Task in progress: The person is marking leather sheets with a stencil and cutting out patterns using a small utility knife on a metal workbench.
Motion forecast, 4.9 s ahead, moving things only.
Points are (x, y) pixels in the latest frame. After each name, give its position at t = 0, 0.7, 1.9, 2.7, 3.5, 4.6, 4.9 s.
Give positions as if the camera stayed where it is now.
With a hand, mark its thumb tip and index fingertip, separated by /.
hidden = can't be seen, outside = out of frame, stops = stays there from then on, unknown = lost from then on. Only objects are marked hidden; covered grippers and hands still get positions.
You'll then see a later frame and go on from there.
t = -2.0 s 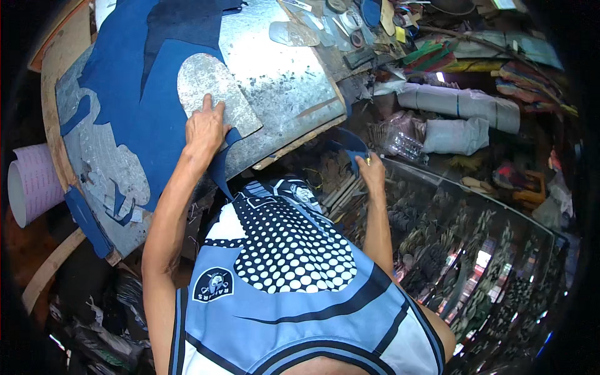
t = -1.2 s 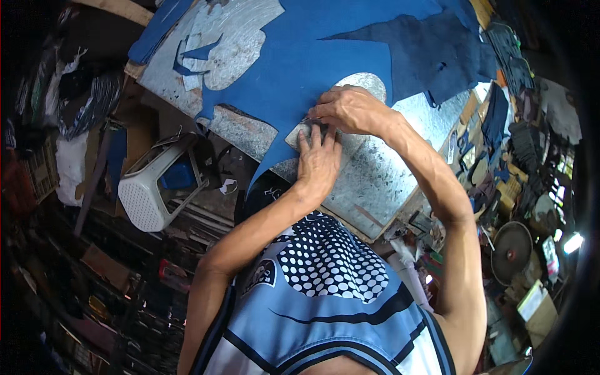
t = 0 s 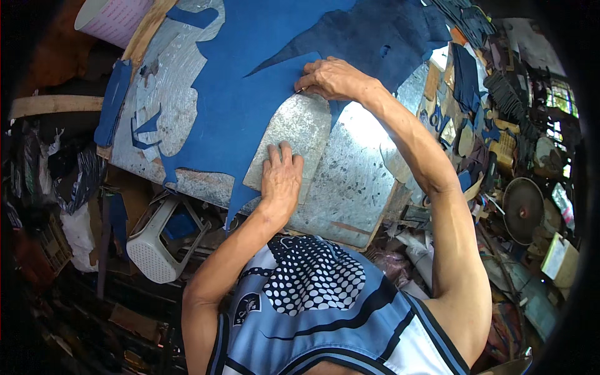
notched stencil, tan on one side and metallic on the other: (292, 145) (292, 145) (292, 145) (292, 145) (292, 145) (341, 194) (387, 227)
small metal utility knife: (306, 89) (310, 91) (330, 99) (334, 128) (317, 174) (367, 232) (412, 256)
rounded blue leather cutout: hidden hidden hidden hidden hidden (355, 160) (391, 159)
left hand: (292, 181)/(292, 156) (292, 189)/(296, 147) (292, 189)/(299, 143) (291, 189)/(310, 140) (287, 184)/(308, 134) (298, 204)/(326, 172) (361, 210)/(377, 201)
right hand: (310, 93)/(301, 87) (315, 94)/(305, 87) (334, 103)/(327, 94) (333, 133)/(335, 124) (317, 174)/(323, 167) (365, 232)/(371, 220) (413, 241)/(427, 234)

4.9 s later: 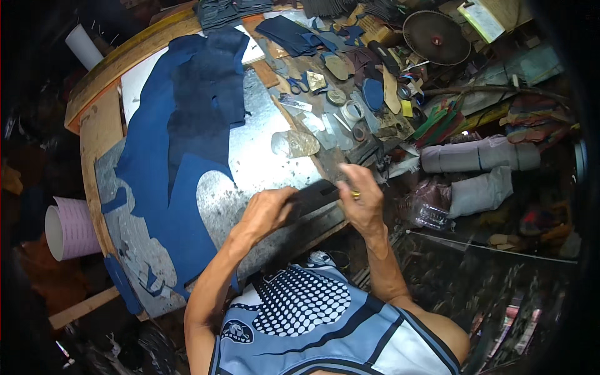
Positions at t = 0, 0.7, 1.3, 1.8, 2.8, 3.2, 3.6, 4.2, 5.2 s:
notched stencil, tan on one side and metallic on the other: (309, 199) (291, 108) (276, 174) (284, 184) (284, 187) (298, 193) (292, 188) (182, 194) (210, 237)
small metal utility knife: (353, 192) (342, 131) (326, 215) (321, 230) (313, 228) (321, 241) (325, 249) (253, 240) hidden
large blue leather sheet: (178, 141) (178, 141) (178, 141) (182, 183) (189, 164) (190, 146) (190, 182) (177, 178) (177, 178)
rounded blue leather cutout: (273, 157) (317, 107) stops
left hand: (290, 206)/(295, 188) (258, 102)/(259, 96) (270, 164)/(283, 149) (180, 265)/(170, 261) (231, 145)/(215, 128) (297, 106)/(285, 78) (205, 200)/(189, 178) (241, 300)/(239, 296) (197, 242)/(173, 209)
right hand: (342, 183)/(343, 168) (332, 119)/(327, 113) (309, 197)/(303, 195) (311, 207)/(312, 204) (304, 207)/(305, 207) (317, 218)/(317, 216) (322, 226)/(320, 217) (230, 218)/(231, 186) (254, 264)/(250, 239)

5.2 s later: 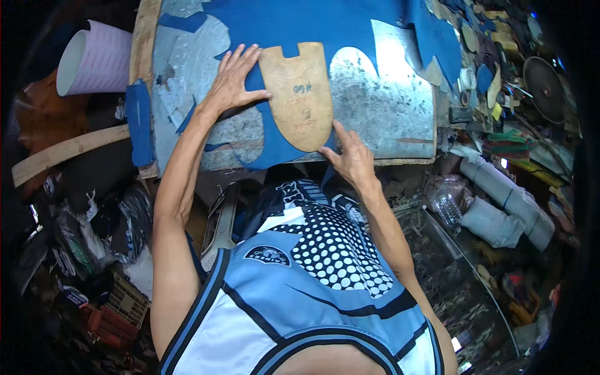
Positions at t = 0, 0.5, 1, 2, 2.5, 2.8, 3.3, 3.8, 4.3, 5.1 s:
small metal utility knife: hidden hidden hidden hidden (282, 103) (276, 61) (277, 60) (275, 62) (277, 95) (308, 160)
left hand: (267, 98)/(259, 50) (264, 97)/(257, 52) (262, 99)/(257, 55) (261, 100)/(258, 66) (305, 63)/(282, 62) (321, 74)/(299, 57) (320, 79)/(297, 60) (325, 74)/(314, 57) (296, 77)/(285, 68) (278, 106)/(286, 69)
right hand: (325, 151)/(335, 122) (320, 153)/(332, 123) (319, 155)/(330, 125) (321, 152)/(332, 124) (287, 114)/(283, 95) (268, 70)/(269, 54) (268, 68)/(269, 54) (271, 71)/(272, 58) (279, 102)/(280, 88) (312, 166)/(307, 149)

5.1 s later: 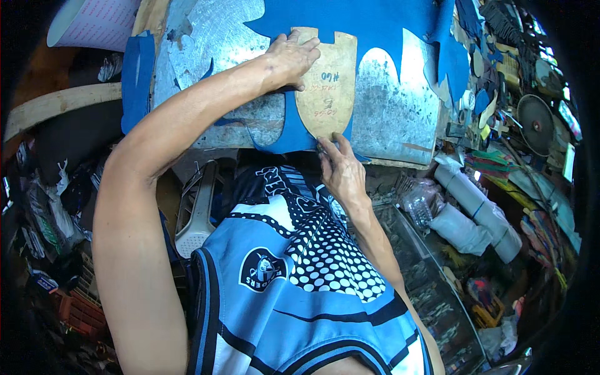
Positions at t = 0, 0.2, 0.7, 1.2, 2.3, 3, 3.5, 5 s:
small metal utility knife: (322, 150) (325, 150) (321, 144) (337, 141) (342, 132) (369, 87) (308, 32) (302, 37)
left hand: (297, 88)/(313, 53) (299, 89)/(312, 62) (315, 126)/(327, 72) (314, 126)/(325, 71) (325, 127)/(323, 75) (318, 107)/(315, 73) (309, 90)/(307, 61) (309, 95)/(309, 68)
right hand: (325, 156)/(323, 139) (329, 157)/(325, 139) (333, 155)/(325, 138) (355, 147)/(338, 135) (367, 128)/(346, 127) (376, 92)/(360, 86) (316, 30)/(306, 26) (321, 38)/(306, 32)

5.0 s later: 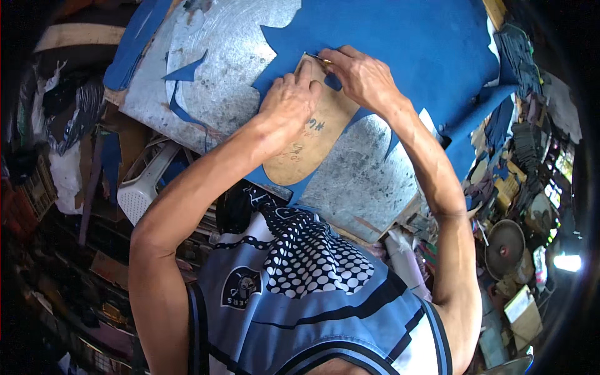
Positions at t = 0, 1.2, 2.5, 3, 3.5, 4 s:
small metal utility knife: (322, 59) (350, 85) (368, 98) (379, 112) (363, 119) (328, 166)
left hand: (294, 116)/(310, 91) (298, 121)/(325, 85) (294, 126)/(323, 86) (293, 122)/(322, 84) (304, 131)/(334, 123) (307, 148)/(334, 123)
right hand: (338, 70)/(328, 57) (358, 91)/(353, 77) (375, 104)/(372, 91) (384, 118)/(382, 106) (361, 123)/(369, 112) (328, 164)/(338, 155)

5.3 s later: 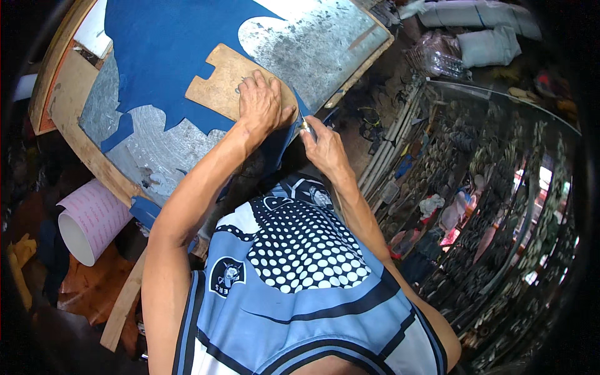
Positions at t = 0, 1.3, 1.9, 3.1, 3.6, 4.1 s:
notched stencil, tan on one side and metallic on the other: (239, 91) (286, 46) (270, 57) (184, 114) stops
small metal utility knife: (306, 127) (345, 43) (346, 71) outside stops
rounded blue leather cutout: outside outside outside outside outside (296, 31)
rounded blue leather cutout: hidden (245, 31) (300, 38) (288, 58) (268, 53) (268, 53)
left hand: (289, 104)/(269, 84) (254, 124)/(226, 113) (244, 88)/(251, 85) (265, 98)/(261, 109) (238, 102)/(223, 107) (239, 120)/(226, 128)
right hand: (306, 130)/(309, 118) (319, 56)/(322, 58) (319, 57)/(320, 64) outside outside (350, 3)/(346, 1)

